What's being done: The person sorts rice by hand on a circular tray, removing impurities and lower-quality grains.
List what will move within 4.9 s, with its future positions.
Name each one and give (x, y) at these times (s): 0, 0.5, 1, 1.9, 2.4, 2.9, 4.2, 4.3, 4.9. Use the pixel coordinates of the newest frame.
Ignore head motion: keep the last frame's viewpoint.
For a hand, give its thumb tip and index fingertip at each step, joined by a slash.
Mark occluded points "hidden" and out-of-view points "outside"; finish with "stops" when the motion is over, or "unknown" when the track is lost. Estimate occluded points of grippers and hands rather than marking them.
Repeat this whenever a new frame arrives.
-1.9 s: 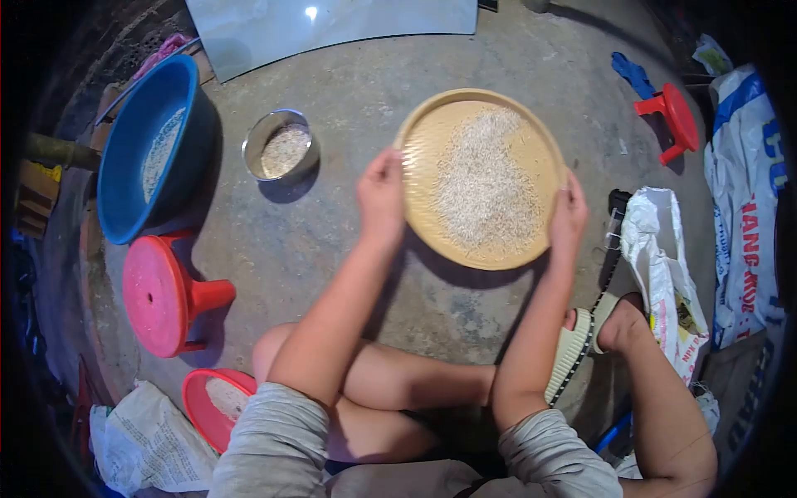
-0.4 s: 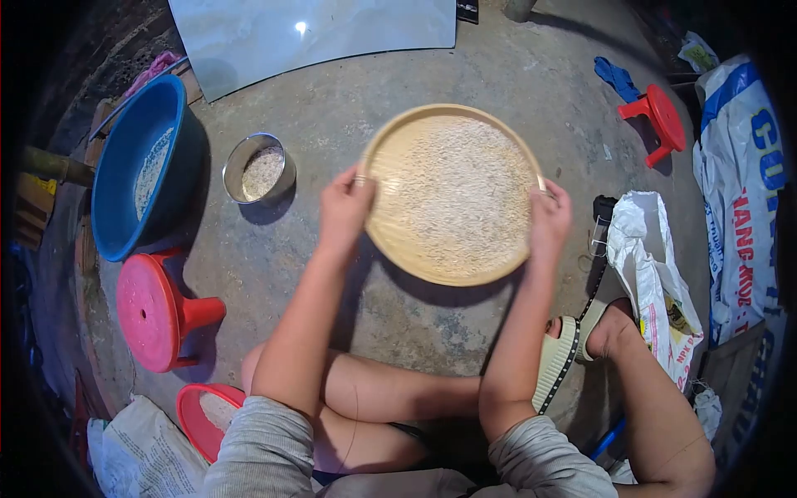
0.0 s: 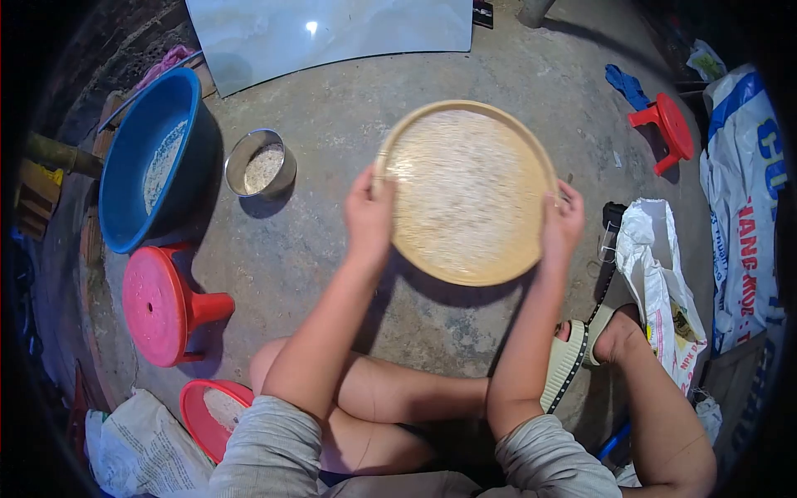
round woven bamboo tray: (466, 193) (403, 180) (396, 141) (448, 171) (426, 198) (414, 211) stops
small steel bowl of grains: (260, 164) (260, 164) (260, 164) (260, 164) (260, 164) (260, 164) (260, 164) (258, 163) (298, 168)
left hand: (392, 179)/(387, 166) (313, 166)/(318, 155) (309, 175)/(310, 161) (364, 163)/(364, 156) (358, 205)/(350, 189) (345, 183)/(330, 151) (279, 140)/(265, 130) (281, 168)/(259, 152) (360, 159)/(353, 158)
right hand: (549, 193)/(558, 183) (500, 169)/(512, 161) (481, 77)/(493, 71) (525, 156)/(529, 149) (499, 196)/(505, 186) (479, 191)/(461, 163) (449, 182)/(444, 167) (455, 184)/(450, 172) (461, 204)/(446, 190)

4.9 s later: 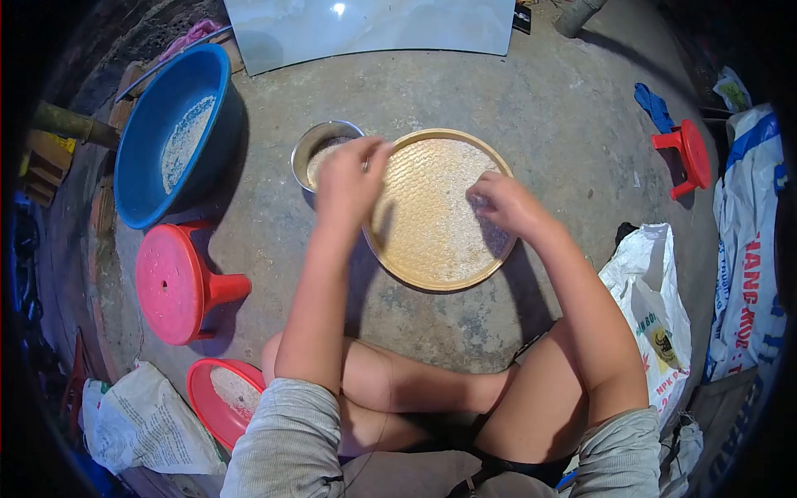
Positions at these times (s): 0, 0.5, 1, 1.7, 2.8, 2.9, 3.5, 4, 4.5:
left hand: (397, 159)/(388, 156) (433, 185)/(461, 195) (426, 185)/(447, 189) (427, 176)/(445, 177) (385, 137)/(404, 140) (414, 153)/(431, 157) (315, 128)/(337, 123) (358, 127)/(378, 126) (386, 154)/(411, 149)
right hand: (487, 210)/(474, 196) (474, 198)/(474, 191) (480, 253)/(485, 243) (445, 203)/(450, 191) (469, 223)/(468, 219) (473, 203)/(475, 197) (461, 203)/(470, 186) (453, 215)/(456, 209) (429, 216)/(450, 187)

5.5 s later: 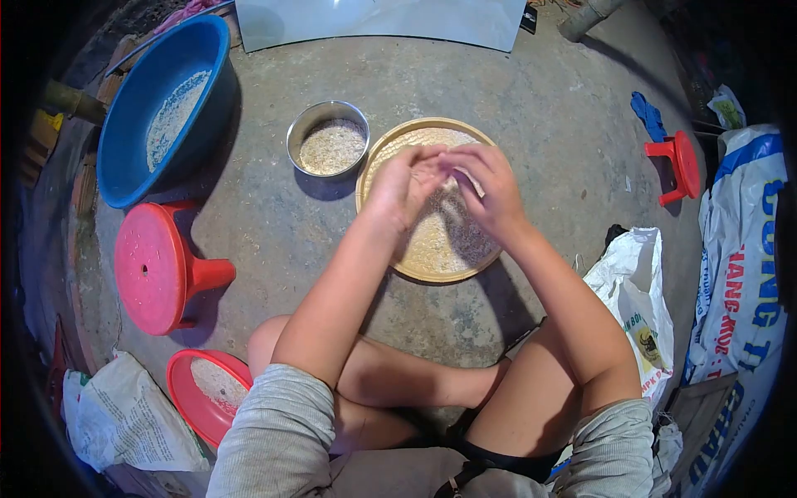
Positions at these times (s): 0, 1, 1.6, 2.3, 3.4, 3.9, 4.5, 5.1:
left hand: (418, 147)/(437, 147) (438, 159)/(464, 162) (416, 159)/(439, 159) (337, 96)/(364, 97) (320, 113)/(343, 107) (430, 142)/(449, 143) (382, 139)/(403, 133) (395, 128)/(421, 129)
right hand: (458, 179)/(453, 160) (450, 180)/(452, 171) (474, 196)/(472, 187) (463, 201)/(470, 182) (474, 193)/(477, 179) (472, 173)/(471, 170) (460, 195)/(456, 189) (451, 199)/(451, 183)

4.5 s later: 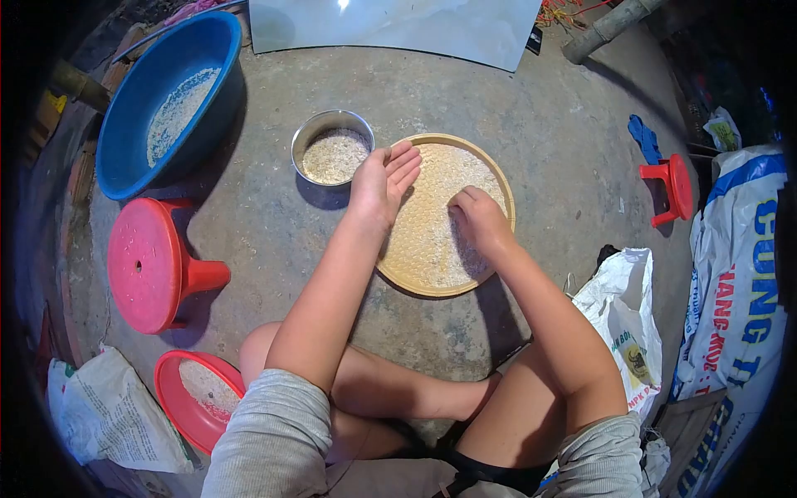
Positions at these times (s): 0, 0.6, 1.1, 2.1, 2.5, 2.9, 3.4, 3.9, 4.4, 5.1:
left hand: (387, 152)/(408, 147) (401, 142)/(426, 145) (374, 145)/(361, 125) (419, 168)/(435, 175) (406, 159)/(425, 164) (407, 160)/(426, 163) (424, 171)/(445, 175) (394, 159)/(413, 157) (394, 158)/(411, 156) (417, 174)/(434, 175)
right hand: (459, 211)/(456, 205) (452, 216)/(454, 199) (450, 239)/(443, 223) (450, 237)/(448, 225) (444, 263)/(436, 255) (443, 246)/(440, 240) (445, 214)/(444, 204) (444, 283)/(424, 280) (431, 288)/(430, 283) (464, 207)/(460, 201)

